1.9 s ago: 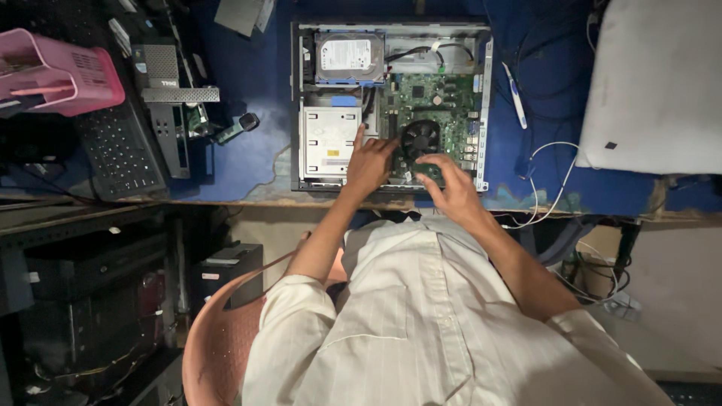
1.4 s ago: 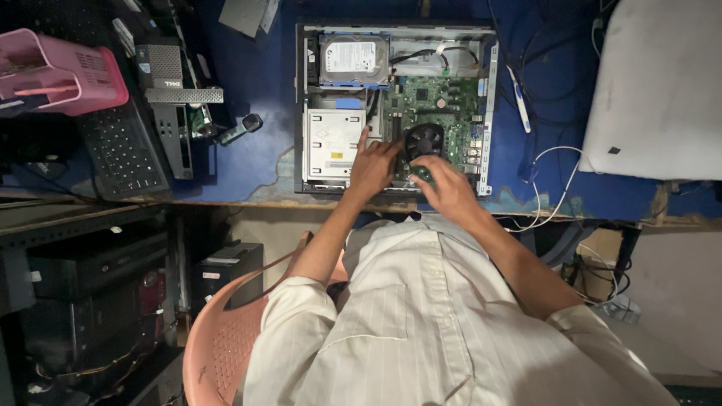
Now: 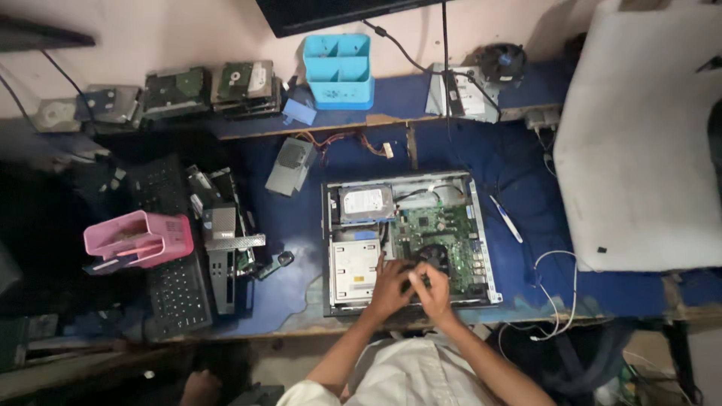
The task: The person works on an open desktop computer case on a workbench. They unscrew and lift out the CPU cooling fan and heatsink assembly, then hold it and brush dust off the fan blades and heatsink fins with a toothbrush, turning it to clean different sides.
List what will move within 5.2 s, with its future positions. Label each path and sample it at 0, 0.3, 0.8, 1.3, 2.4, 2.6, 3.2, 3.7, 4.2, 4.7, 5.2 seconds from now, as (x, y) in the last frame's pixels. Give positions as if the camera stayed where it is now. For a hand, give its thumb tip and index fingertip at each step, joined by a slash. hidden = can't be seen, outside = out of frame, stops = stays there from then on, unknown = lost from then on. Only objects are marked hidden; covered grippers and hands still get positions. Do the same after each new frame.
right hand: (412, 273)/(416, 279) (410, 268)/(415, 281) (414, 271)/(416, 280) (406, 261)/(412, 273) (412, 273)/(416, 265) (410, 277)/(419, 265) (410, 287)/(419, 275) (416, 295)/(424, 278) (415, 292)/(424, 278) (413, 288)/(425, 276) (411, 279)/(420, 267)

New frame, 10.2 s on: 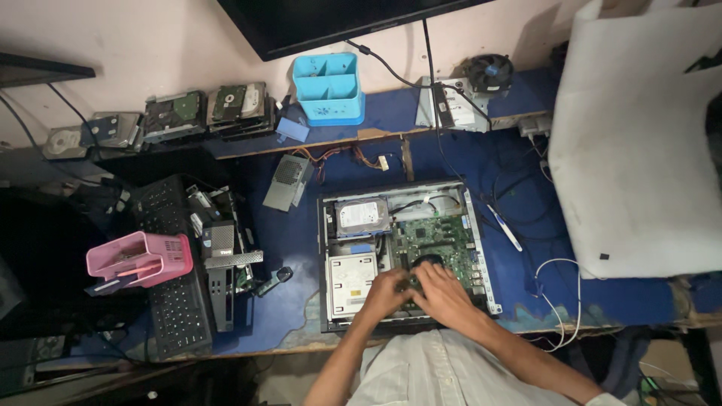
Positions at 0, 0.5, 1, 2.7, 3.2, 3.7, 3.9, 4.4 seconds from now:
green-handled screwdriver: (412, 285) (418, 287) (426, 289) stops

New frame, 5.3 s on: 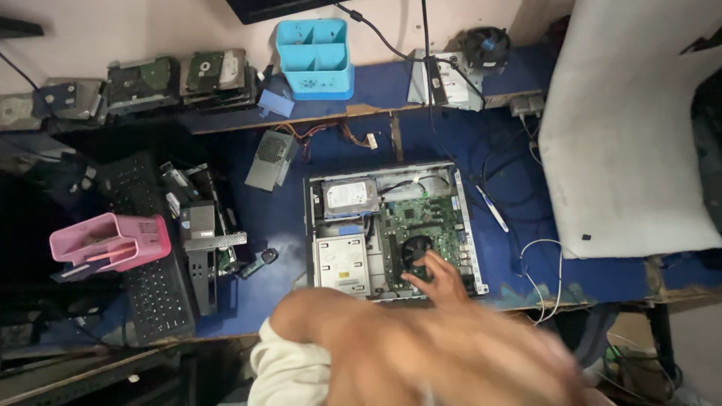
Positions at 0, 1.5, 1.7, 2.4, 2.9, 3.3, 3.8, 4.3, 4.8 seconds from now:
left hand: (468, 384)/(531, 398) (413, 277)/(412, 264) (411, 274)/(406, 262) (414, 274)/(412, 259) (412, 274)/(409, 259) stops

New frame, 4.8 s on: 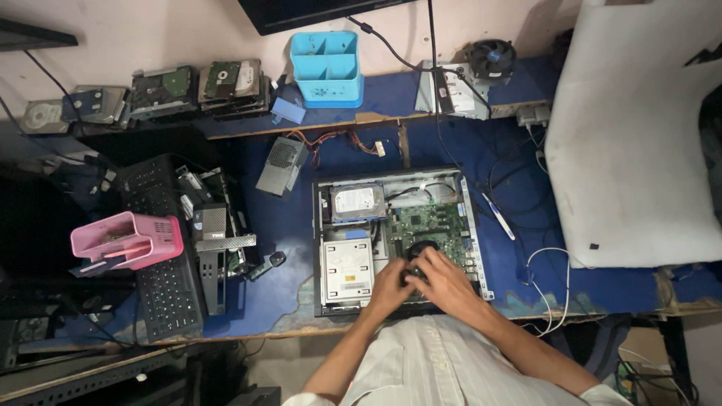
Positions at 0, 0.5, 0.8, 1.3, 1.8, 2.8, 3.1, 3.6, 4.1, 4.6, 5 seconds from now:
right hand: (414, 282)/(416, 263) (416, 284)/(413, 271) (416, 279)/(418, 264) (419, 280)/(416, 263) (415, 282)/(413, 265) (414, 286)/(406, 275) (407, 281)/(406, 264) (410, 281)/(406, 266) (412, 284)/(412, 273) (412, 280)/(411, 265) (411, 286)/(408, 272)

